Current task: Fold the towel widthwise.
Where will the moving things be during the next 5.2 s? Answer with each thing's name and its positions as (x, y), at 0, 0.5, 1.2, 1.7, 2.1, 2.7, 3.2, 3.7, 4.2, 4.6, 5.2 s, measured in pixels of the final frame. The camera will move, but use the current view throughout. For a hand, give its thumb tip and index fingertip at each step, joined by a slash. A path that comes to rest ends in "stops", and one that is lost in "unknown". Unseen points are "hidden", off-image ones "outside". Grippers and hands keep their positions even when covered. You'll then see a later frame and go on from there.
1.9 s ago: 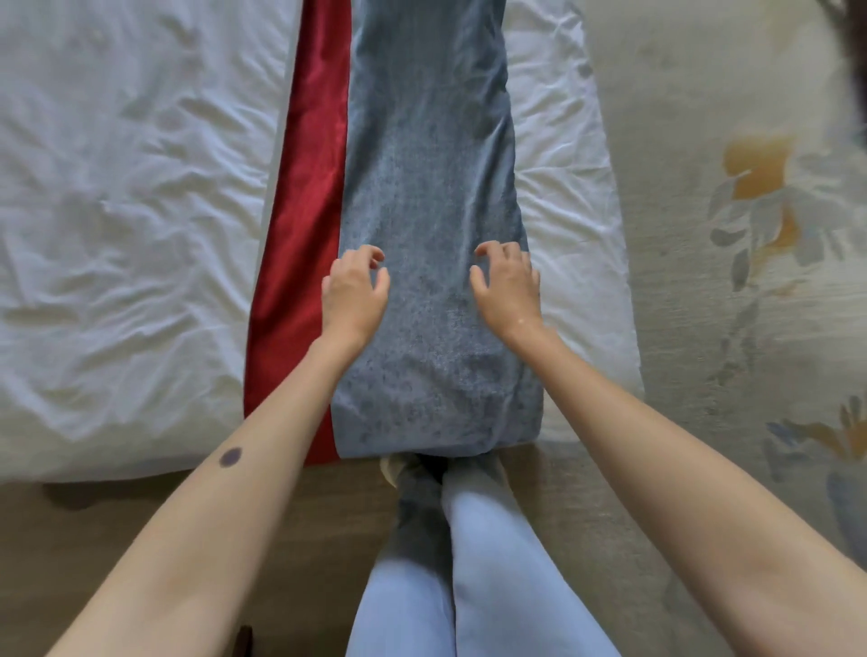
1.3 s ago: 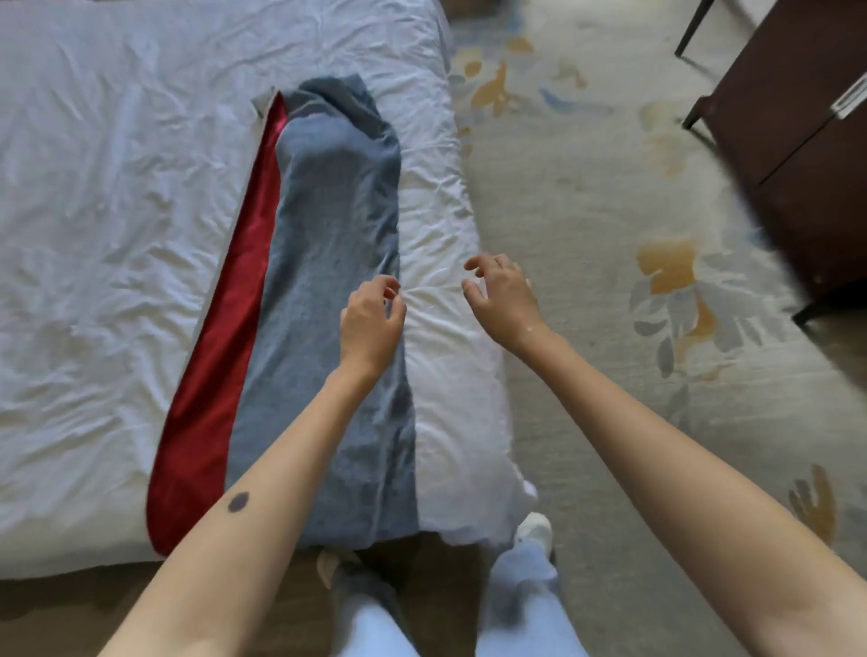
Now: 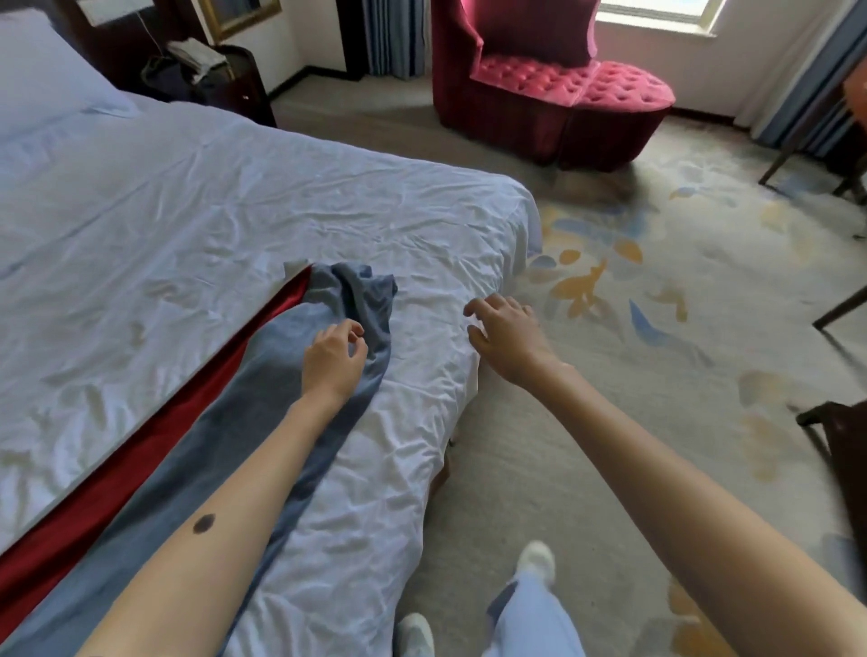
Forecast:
gray-blue towel with red stripe: (217, 427) (217, 427) (217, 427) (296, 417) (271, 434) (196, 515) (154, 603) (190, 596) (190, 596) (241, 554) (212, 506)
left hand: (362, 336)/(361, 333) (398, 263)/(396, 263) (379, 285)/(371, 288) (370, 288)/(363, 291) (349, 279)/(351, 284) (231, 318)/(237, 321) (163, 493)/(160, 489) (158, 541)/(144, 545) (203, 366)/(180, 372) (178, 368)/(167, 373) (167, 410)/(170, 403)
right hand: (471, 319)/(467, 305) (462, 217)/(453, 215) (379, 235)/(376, 241) (353, 260)/(363, 267) (345, 255)/(348, 262) (201, 277)/(212, 285) (96, 450)/(101, 458) (116, 456)/(121, 464) (246, 329)/(246, 329) (264, 347)/(265, 348) (270, 325)/(268, 326)

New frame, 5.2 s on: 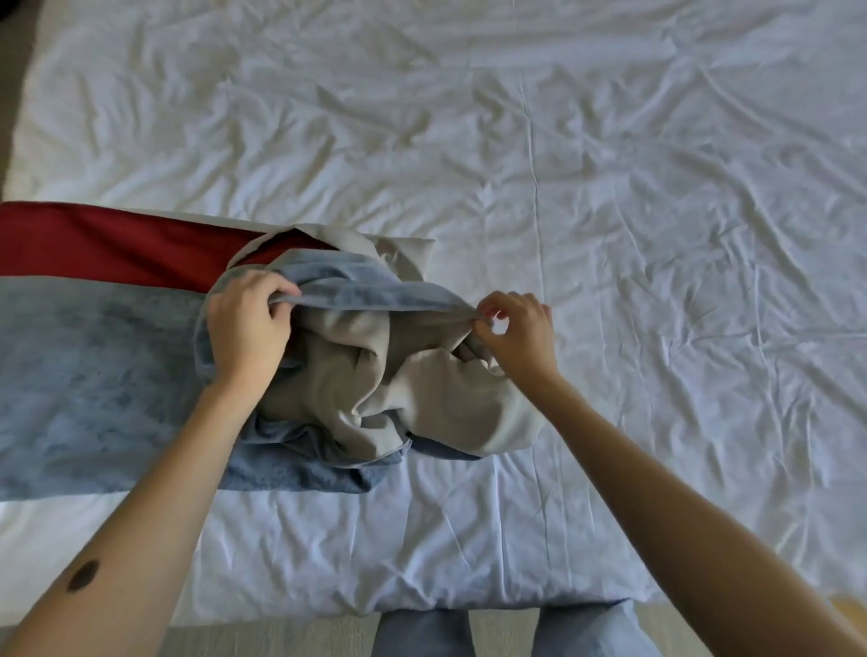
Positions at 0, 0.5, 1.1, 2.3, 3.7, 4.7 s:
gray-blue towel with red stripe: (284, 355) (243, 361) (273, 388) (324, 397) (427, 381) (599, 388)
left hand: (281, 304)/(291, 300) (247, 499)/(262, 493) (328, 454)/(340, 442) (497, 417)/(493, 413) (604, 408)/(606, 406) (717, 480)/(697, 478)
right hand: (479, 329)/(477, 326) (453, 528)/(455, 536) (463, 492)/(466, 505) (553, 308)/(530, 351) (679, 361)/(699, 378) (787, 434)/(784, 432)

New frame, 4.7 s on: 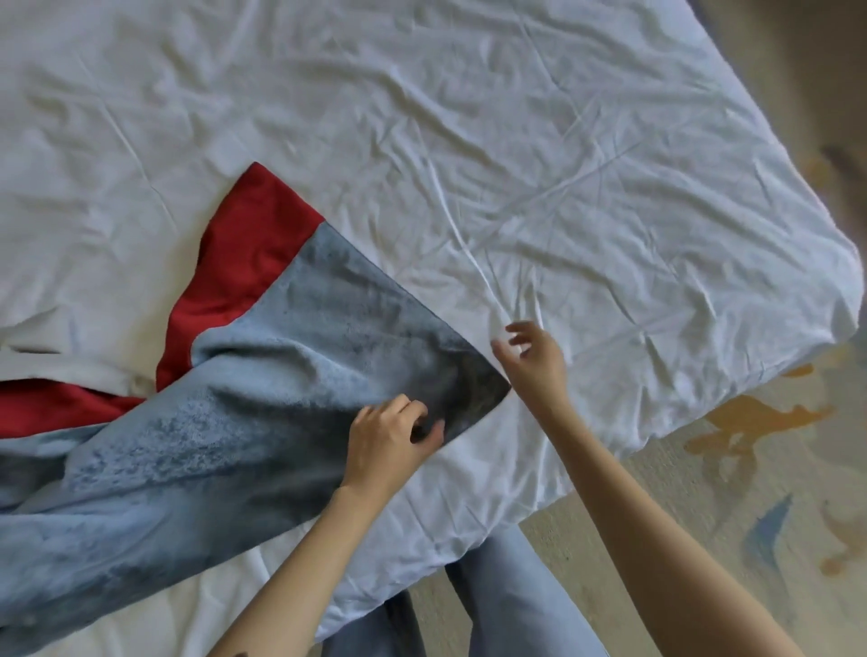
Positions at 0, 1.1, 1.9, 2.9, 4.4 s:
gray-blue towel with red stripe: (230, 413) (315, 328) (466, 259) (303, 320) (318, 338)
left hand: (434, 426)/(421, 432) (405, 248)/(389, 254) (554, 224)/(549, 203) (235, 282)/(231, 277) (382, 260)/(385, 256)
right hand: (494, 341)/(500, 336) (473, 245)/(473, 242) (651, 187)/(652, 183) (413, 170)/(403, 174) (521, 144)/(517, 147)

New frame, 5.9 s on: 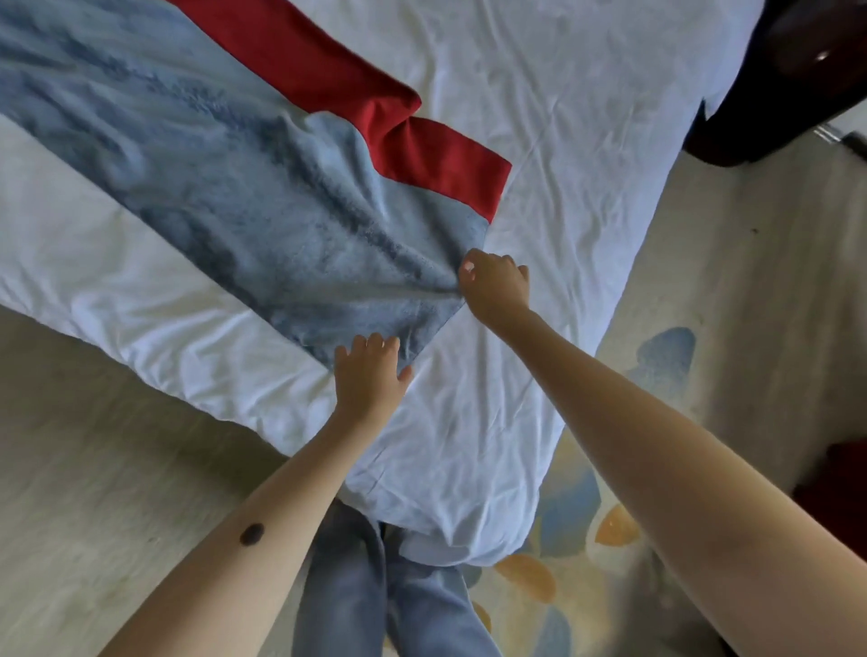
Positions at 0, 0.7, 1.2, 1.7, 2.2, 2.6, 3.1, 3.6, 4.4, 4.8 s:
gray-blue towel with red stripe: (264, 156) (278, 202) (357, 210) (491, 264) (504, 287) (425, 253) (425, 253) (412, 254) (415, 256) (401, 247)
left hand: (405, 373)/(385, 363) (410, 356)/(411, 348) (526, 380)/(535, 376) (648, 415)/(635, 417) (666, 428)/(646, 429) (561, 384)/(558, 388) (468, 411)/(462, 410) (475, 410)/(477, 417) (486, 436)/(486, 445) (481, 433)/(480, 441)
right hand: (477, 265)/(472, 269) (474, 265)/(480, 271) (593, 283)/(591, 281) (685, 352)/(682, 348) (689, 364)/(685, 363) (644, 292)/(637, 286) (557, 265)/(551, 258) (527, 281)/(543, 269) (553, 318)/(545, 316) (546, 304)/(545, 303)

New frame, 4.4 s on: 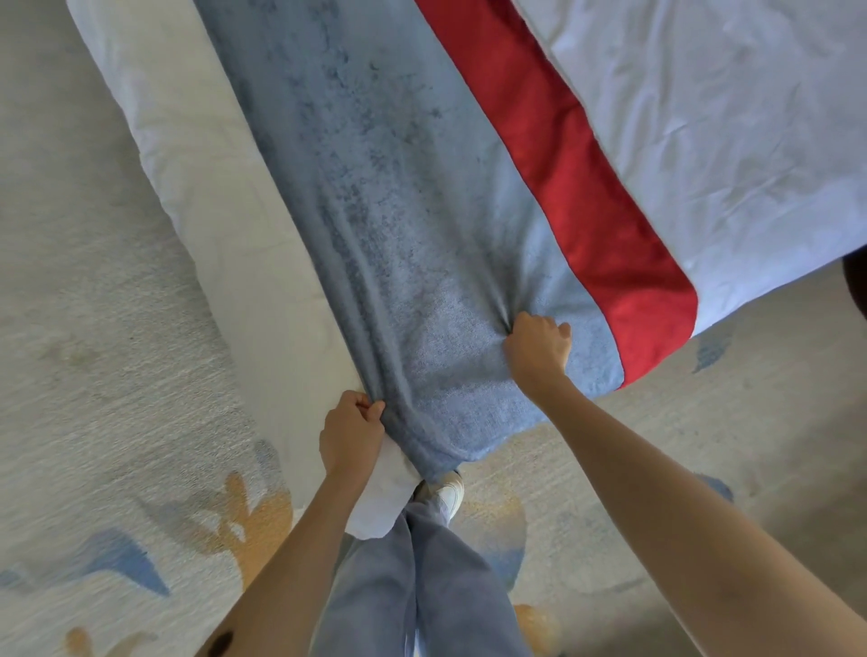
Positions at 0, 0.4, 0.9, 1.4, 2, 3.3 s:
gray-blue towel with red stripe: (433, 203) (425, 187) (419, 185) (428, 208) (430, 214) (425, 202)
left hand: (375, 397)/(369, 406) (371, 391)/(368, 399) (364, 382)/(367, 390) (360, 392)/(354, 399) (353, 419)/(344, 424) (371, 452)/(374, 464)
right hand: (524, 334)/(521, 330) (524, 314)/(527, 317) (620, 243)/(620, 240) (659, 245)/(656, 250) (673, 279)/(664, 286) (667, 305)/(666, 307)

